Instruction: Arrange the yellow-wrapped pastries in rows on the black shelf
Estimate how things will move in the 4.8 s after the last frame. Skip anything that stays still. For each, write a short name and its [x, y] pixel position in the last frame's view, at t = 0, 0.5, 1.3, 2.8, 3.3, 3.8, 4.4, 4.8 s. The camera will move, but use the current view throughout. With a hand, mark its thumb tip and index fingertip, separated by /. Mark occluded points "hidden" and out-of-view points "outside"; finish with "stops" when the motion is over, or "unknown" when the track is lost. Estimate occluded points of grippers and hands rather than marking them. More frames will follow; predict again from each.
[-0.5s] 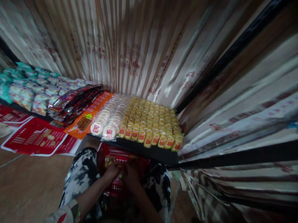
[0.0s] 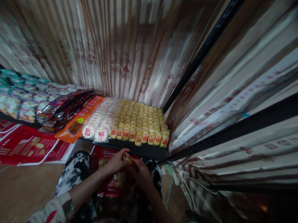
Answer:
yellow-wrapped pastry: [127, 159] [145, 146] [147, 141] stops
yellow-wrapped pastry: hidden hidden hidden hidden hidden [114, 160] [121, 164] [138, 157]
left hand: [128, 163]/[130, 152] [142, 146]/[145, 142] [143, 142]/[146, 134] [106, 163]/[107, 159] [106, 161]/[107, 161] [112, 158]/[113, 162] [121, 162]/[119, 166] [136, 162]/[138, 153]
right hand: [132, 167]/[130, 161] [146, 150]/[146, 146] [149, 149]/[151, 145] unknown

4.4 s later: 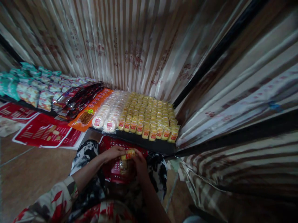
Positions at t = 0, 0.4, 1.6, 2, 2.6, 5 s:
yellow-wrapped pastry: [128, 154] [145, 149] [161, 142] [161, 139] [160, 136] [160, 137]
left hand: [128, 153]/[126, 156] [144, 154]/[145, 146] [161, 144]/[163, 136] [158, 145]/[162, 134] [155, 146]/[158, 139] unknown
right hand: [133, 155]/[134, 149] [149, 152]/[151, 143] [163, 151]/[162, 144] [163, 149]/[163, 142] [159, 147]/[160, 138] unknown

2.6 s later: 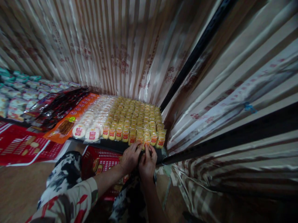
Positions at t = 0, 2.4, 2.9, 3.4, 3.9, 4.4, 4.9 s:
yellow-wrapped pastry: hidden hidden hidden hidden [109, 166] [113, 166] [124, 161]

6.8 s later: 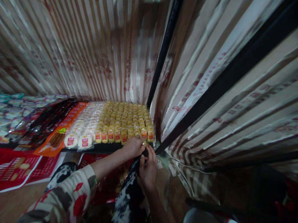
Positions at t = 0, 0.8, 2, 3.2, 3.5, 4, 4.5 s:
yellow-wrapped pastry: [144, 144] [146, 136] [145, 136] [144, 139] stops
left hand: [145, 145]/[145, 142] [147, 136]/[148, 135] [134, 150]/[138, 143] unknown
right hand: [144, 156]/[147, 147] [140, 151]/[144, 143] [142, 148]/[144, 138] unknown

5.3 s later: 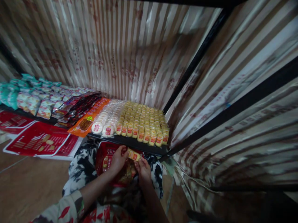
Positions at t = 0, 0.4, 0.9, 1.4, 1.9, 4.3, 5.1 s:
yellow-wrapped pastry: [134, 155] [149, 149] [167, 142] [167, 140] [166, 141] stops
yellow-wrapped pastry: hidden hidden hidden hidden hidden [117, 157] [134, 140]
left hand: [127, 152]/[127, 147] [147, 147]/[148, 140] [168, 143]/[172, 140] [168, 140]/[168, 140] [162, 147]/[165, 147] unknown
right hand: [139, 158]/[139, 158] [153, 159]/[153, 157] [160, 155]/[165, 147] [159, 152]/[165, 143] [159, 150]/[163, 141] [119, 159]/[118, 157] [137, 147]/[138, 141]

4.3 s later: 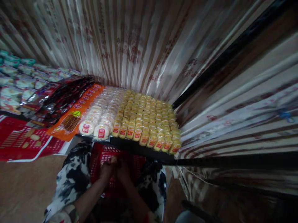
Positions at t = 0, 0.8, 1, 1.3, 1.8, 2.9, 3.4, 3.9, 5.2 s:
yellow-wrapped pastry: [114, 160] [135, 147] [136, 141] [138, 140] stops
yellow-wrapped pastry: hidden hidden hidden hidden hidden hidden [113, 172] [111, 160] [117, 155]
right hand: [117, 164]/[115, 161] [140, 159]/[140, 148] [140, 155]/[140, 144] [141, 154]/[140, 143] [140, 152]/[140, 142] unknown

